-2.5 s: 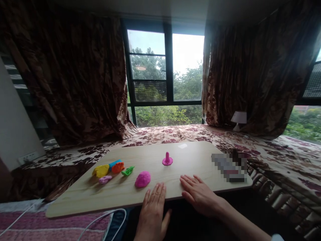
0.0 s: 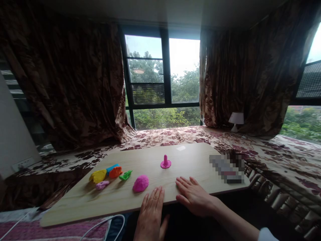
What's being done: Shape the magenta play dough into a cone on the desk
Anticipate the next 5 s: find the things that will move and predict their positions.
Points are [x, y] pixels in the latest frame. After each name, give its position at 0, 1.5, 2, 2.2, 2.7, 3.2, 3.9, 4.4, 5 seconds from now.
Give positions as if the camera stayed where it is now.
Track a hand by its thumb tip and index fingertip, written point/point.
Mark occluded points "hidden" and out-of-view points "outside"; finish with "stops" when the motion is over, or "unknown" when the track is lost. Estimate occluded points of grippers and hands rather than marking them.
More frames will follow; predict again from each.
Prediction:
green play dough strip: hidden [179, 179] [178, 181] [180, 186] [183, 178] [172, 184] [167, 184] [163, 182] [164, 181]
left hand: [162, 211]/[166, 192] [162, 211]/[166, 191] [162, 211]/[166, 191] [163, 213]/[166, 192] [178, 179]/[180, 176] [171, 187]/[174, 178] [169, 182]/[172, 184] [164, 180]/[165, 184] [166, 179]/[167, 180]
right hand: [178, 197]/[175, 183] [181, 196]/[179, 177] [180, 197]/[178, 178] [184, 211]/[180, 187] [192, 176]/[189, 172] [183, 183]/[180, 183] [173, 186]/[169, 188] [176, 174]/[171, 175] [167, 182]/[164, 186]

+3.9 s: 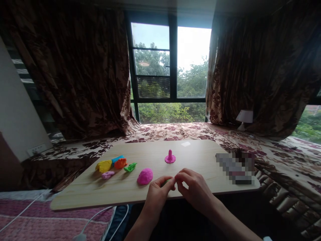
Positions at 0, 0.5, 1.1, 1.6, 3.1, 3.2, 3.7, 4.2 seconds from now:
green play dough strip: [173, 180] [168, 178] [169, 176] [168, 176] [163, 177] [165, 177] stops
left hand: [175, 178]/[178, 180] [170, 175]/[171, 180] [171, 174]/[173, 176] [169, 175]/[170, 174] [165, 178]/[166, 173] [166, 178]/[166, 174] [170, 176]/[169, 177] [168, 177]/[167, 174]
right hand: [179, 182]/[175, 184] [182, 170]/[176, 171] [172, 178]/[169, 182] [179, 165]/[178, 161] [173, 166]/[172, 166] [175, 166]/[170, 166] [172, 171]/[170, 174] [177, 161]/[175, 159]

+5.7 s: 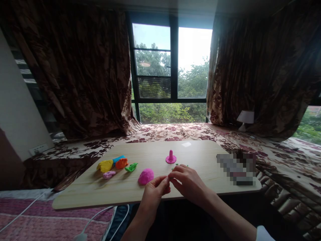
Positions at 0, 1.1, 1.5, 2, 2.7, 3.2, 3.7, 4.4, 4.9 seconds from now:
left hand: [170, 177]/[171, 177] [172, 178]/[172, 178] [174, 180]/[174, 180] [171, 179]/[170, 180] [172, 181]/[173, 184] [167, 181]/[167, 177] [163, 180]/[163, 174] [163, 180]/[162, 172] [163, 184]/[160, 170]
right hand: [173, 181]/[168, 183] [175, 181]/[169, 181] [180, 173]/[177, 176] [192, 170]/[188, 170] [175, 184]/[174, 189] [175, 178]/[171, 176] [168, 178]/[165, 178] [161, 185]/[159, 187] [164, 187]/[158, 183]

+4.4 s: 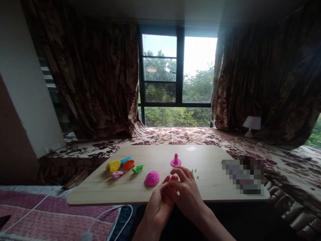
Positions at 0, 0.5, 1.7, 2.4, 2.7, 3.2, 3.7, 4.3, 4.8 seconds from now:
left hand: [170, 181]/[170, 174] [170, 185]/[167, 171] [160, 174]/[167, 165] [158, 175]/[167, 166] [157, 175]/[166, 167] [156, 175]/[166, 168] [157, 175]/[167, 167] [158, 174]/[167, 168] [163, 168]/[172, 166]
right hand: [169, 186]/[167, 187] [172, 187]/[167, 183] [161, 196]/[159, 176] [169, 181]/[163, 171] [161, 203]/[157, 180] [159, 198]/[156, 179] [160, 202]/[157, 181] [162, 203]/[160, 181] [174, 180]/[168, 170]

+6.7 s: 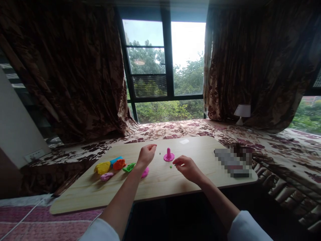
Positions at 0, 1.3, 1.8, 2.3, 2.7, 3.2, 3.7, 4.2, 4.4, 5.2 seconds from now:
left hand: [157, 146]/[156, 143] [167, 171]/[168, 170] [167, 172]/[166, 173] [167, 172]/[168, 171] [166, 171]/[168, 174] [166, 172]/[167, 171] [165, 172]/[165, 170] [163, 172]/[163, 168] [163, 174]/[163, 167] [161, 168]/[163, 168]
right hand: [178, 165]/[173, 165] [168, 173]/[168, 167] [168, 173]/[167, 168] [169, 173]/[167, 174] [168, 173]/[167, 177] [169, 172]/[167, 170] [170, 170]/[168, 169] [169, 171]/[169, 173] [170, 172]/[167, 171] [168, 172]/[160, 164]

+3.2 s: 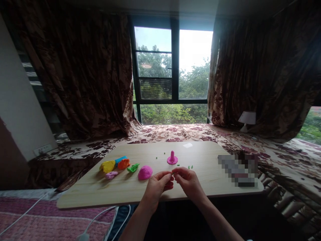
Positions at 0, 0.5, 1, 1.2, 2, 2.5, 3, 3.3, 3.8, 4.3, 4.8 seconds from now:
left hand: [173, 175]/[173, 174] [171, 175]/[171, 172] [169, 174]/[169, 171] [169, 176]/[169, 169] [166, 170]/[168, 170] [165, 171]/[170, 164] [158, 167]/[167, 159] [157, 167]/[165, 158] [155, 168]/[164, 158] [159, 169]/[168, 160] [158, 169]/[168, 161]
right hand: [175, 174]/[173, 173] [176, 172]/[174, 171] [175, 174]/[175, 176] [176, 175]/[173, 174] [174, 174]/[167, 166] [166, 185]/[158, 174] [164, 184]/[158, 172] [163, 183]/[158, 167] [160, 188]/[156, 169] [166, 181]/[163, 165] [162, 188]/[159, 170]

